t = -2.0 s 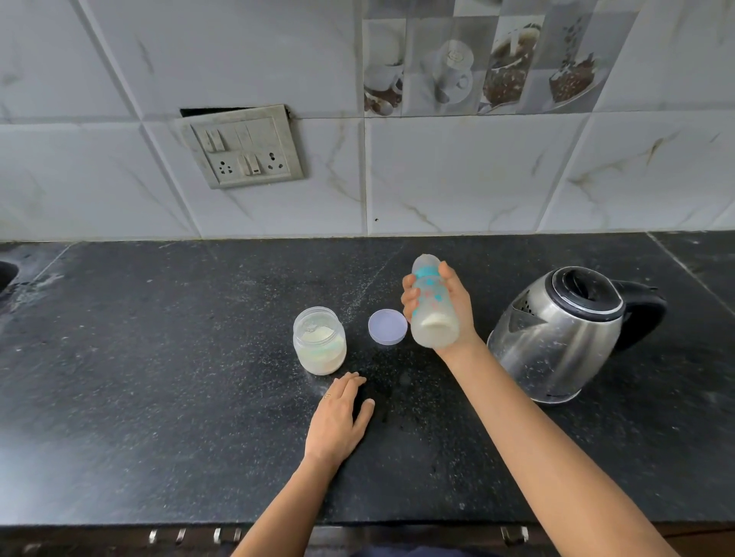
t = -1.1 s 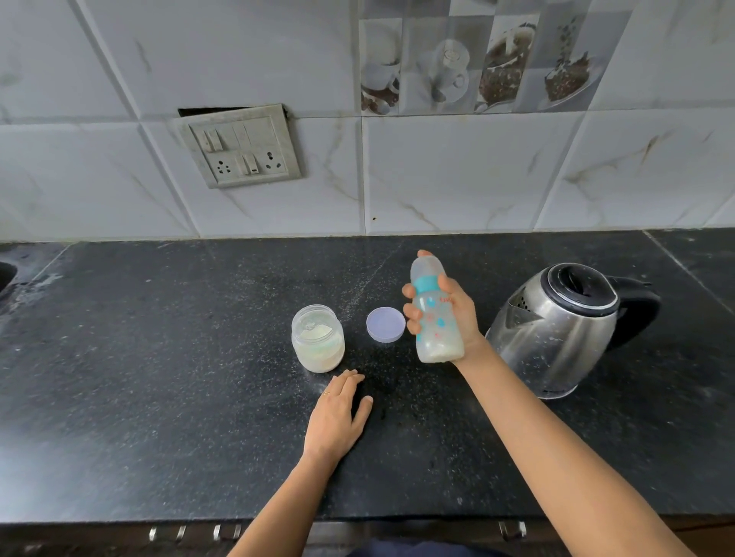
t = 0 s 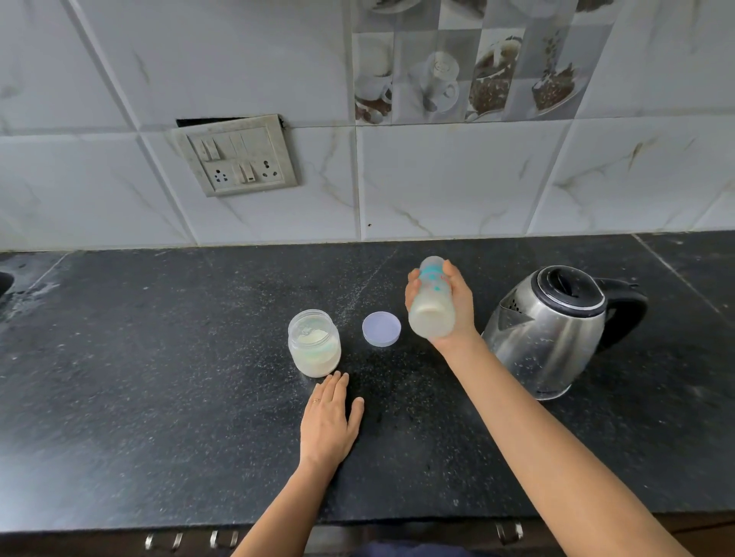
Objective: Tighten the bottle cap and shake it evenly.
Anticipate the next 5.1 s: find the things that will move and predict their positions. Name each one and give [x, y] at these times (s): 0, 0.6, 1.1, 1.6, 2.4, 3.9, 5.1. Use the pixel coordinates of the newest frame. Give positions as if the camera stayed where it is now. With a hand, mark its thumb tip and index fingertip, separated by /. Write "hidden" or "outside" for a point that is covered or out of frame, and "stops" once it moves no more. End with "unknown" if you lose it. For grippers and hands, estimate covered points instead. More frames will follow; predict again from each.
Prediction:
baby bottle with teal collar: [432, 299] [430, 296] [432, 303] [436, 305] [447, 297] [436, 299] [431, 319]
right hand: [438, 264]/[412, 268] [428, 257]/[410, 265] [433, 268]/[411, 269] [434, 266]/[417, 266] [458, 260]/[440, 269] [446, 261]/[425, 273] [426, 283]/[412, 274]

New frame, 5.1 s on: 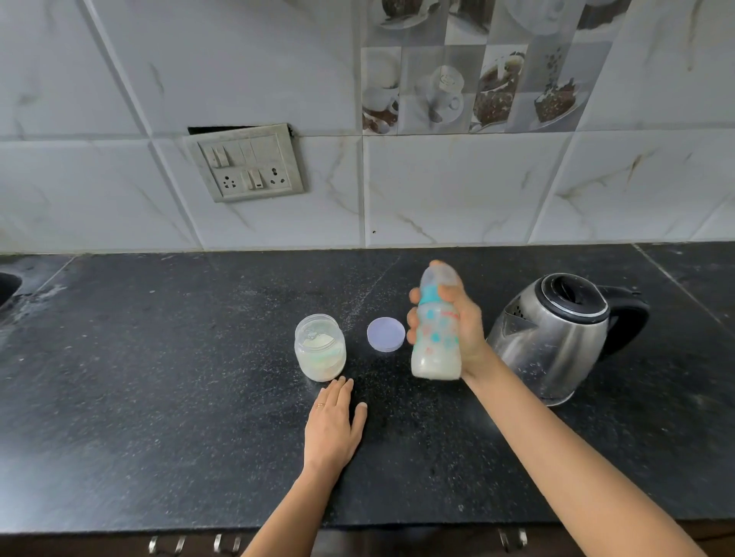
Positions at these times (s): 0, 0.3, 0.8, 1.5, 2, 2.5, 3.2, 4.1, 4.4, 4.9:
baby bottle with teal collar: [438, 324] [432, 321] [440, 318] [438, 323] [455, 299] [426, 335] [432, 334] [446, 321] [439, 338] [446, 318]
right hand: [434, 289]/[419, 280] [426, 285]/[423, 268] [430, 281]/[418, 271] [434, 283]/[428, 269] [462, 264]/[446, 272] [417, 298]/[413, 283] [432, 293]/[423, 287] [454, 285]/[442, 289] [438, 296]/[430, 290] [453, 283]/[444, 293]

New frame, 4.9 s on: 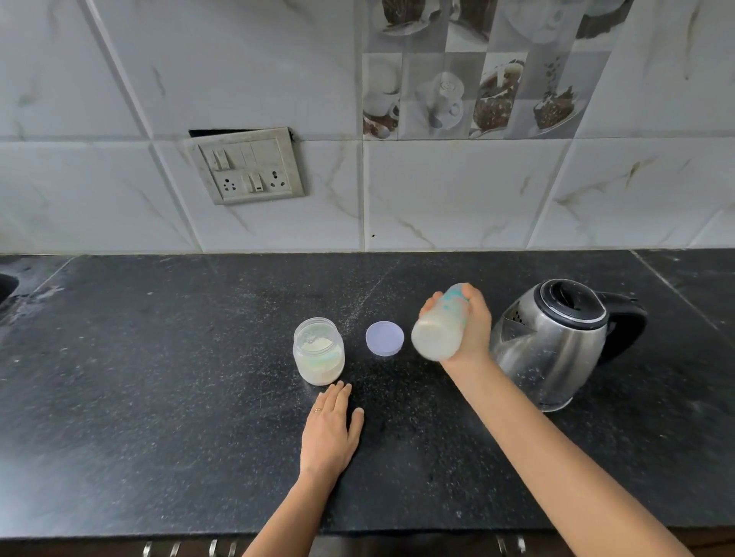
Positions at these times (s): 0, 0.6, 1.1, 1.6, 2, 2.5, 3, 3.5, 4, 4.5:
baby bottle with teal collar: [444, 323] [429, 341] [439, 324] [414, 365] [417, 350] [426, 316] [425, 308] [390, 359] [420, 311] [424, 321]
right hand: [452, 288]/[443, 298] [426, 300]/[420, 291] [444, 285]/[428, 289] [397, 328]/[395, 301] [407, 311]/[405, 291] [431, 279]/[422, 281] [431, 271]/[417, 275] [371, 322]/[367, 297] [424, 269]/[411, 275] [427, 280]/[422, 281]

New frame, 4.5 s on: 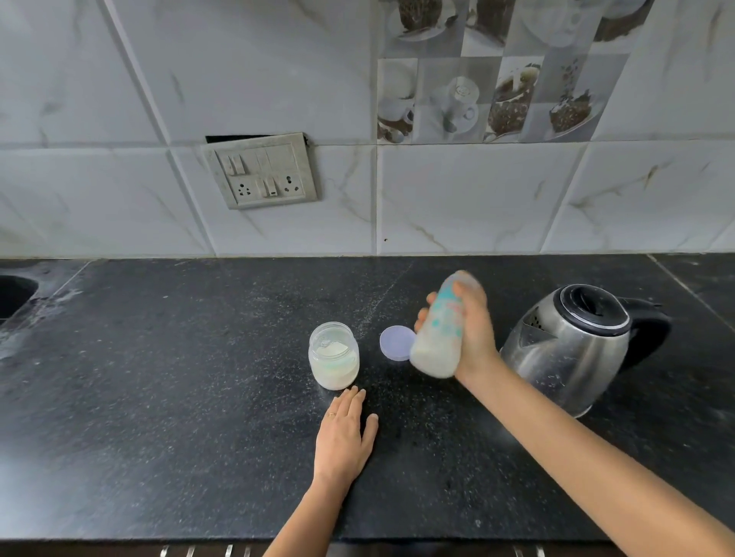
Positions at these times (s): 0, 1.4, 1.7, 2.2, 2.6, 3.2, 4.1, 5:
baby bottle with teal collar: [443, 326] [462, 318] [448, 348] [465, 313] [463, 317] [438, 353] [467, 312] [453, 343]
right hand: [446, 285]/[441, 286] [472, 282]/[458, 290] [448, 306]/[442, 297] [475, 277]/[461, 281] [472, 282]/[456, 288] [427, 310]/[420, 294] [476, 279]/[462, 288] [445, 302]/[440, 284]

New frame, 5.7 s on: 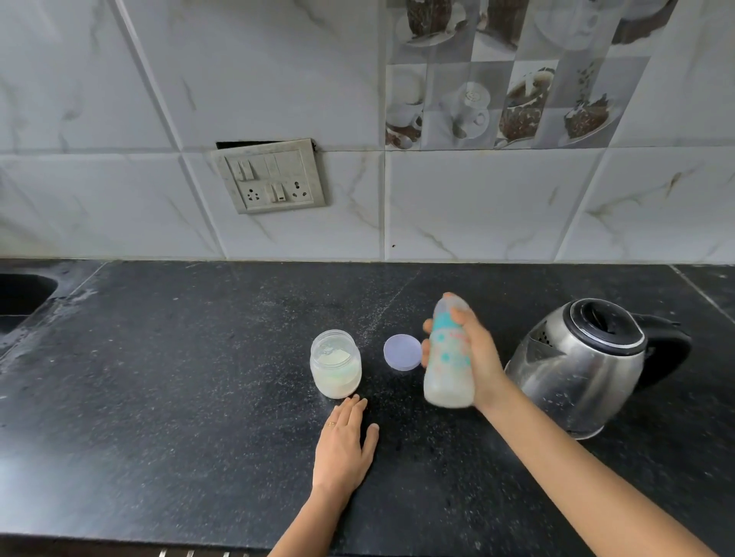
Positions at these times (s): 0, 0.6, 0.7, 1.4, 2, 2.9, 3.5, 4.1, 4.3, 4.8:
baby bottle with teal collar: [449, 353] [458, 326] [456, 332] [459, 314] [448, 311] [449, 324] [442, 318] [431, 346] [449, 320] [441, 329]
right hand: [447, 308]/[437, 304] [467, 287]/[447, 290] [463, 288]/[445, 288] [470, 271]/[449, 278] [450, 266]/[438, 263] [455, 283]/[438, 290] [448, 275]/[437, 275] [425, 300]/[413, 300] [456, 278]/[439, 283] [451, 284]/[433, 290]

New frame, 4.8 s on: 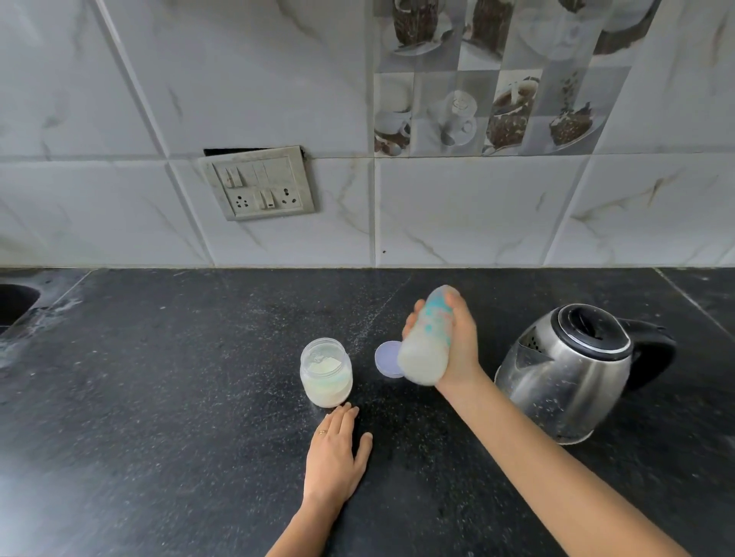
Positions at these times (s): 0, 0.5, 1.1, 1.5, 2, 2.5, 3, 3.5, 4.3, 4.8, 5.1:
baby bottle with teal collar: [431, 336] [425, 355] [433, 337] [418, 362] [422, 348] [436, 353] [428, 324] [426, 349] [445, 327] [443, 336] [435, 334]
right hand: [440, 292]/[422, 298] [413, 311]/[406, 294] [434, 296]/[418, 299] [414, 313]/[401, 309] [424, 306]/[407, 303] [430, 302]/[407, 289] [433, 281]/[409, 278] [425, 295]/[395, 297] [450, 283]/[436, 289] [447, 285]/[424, 288] [442, 287]/[428, 285]

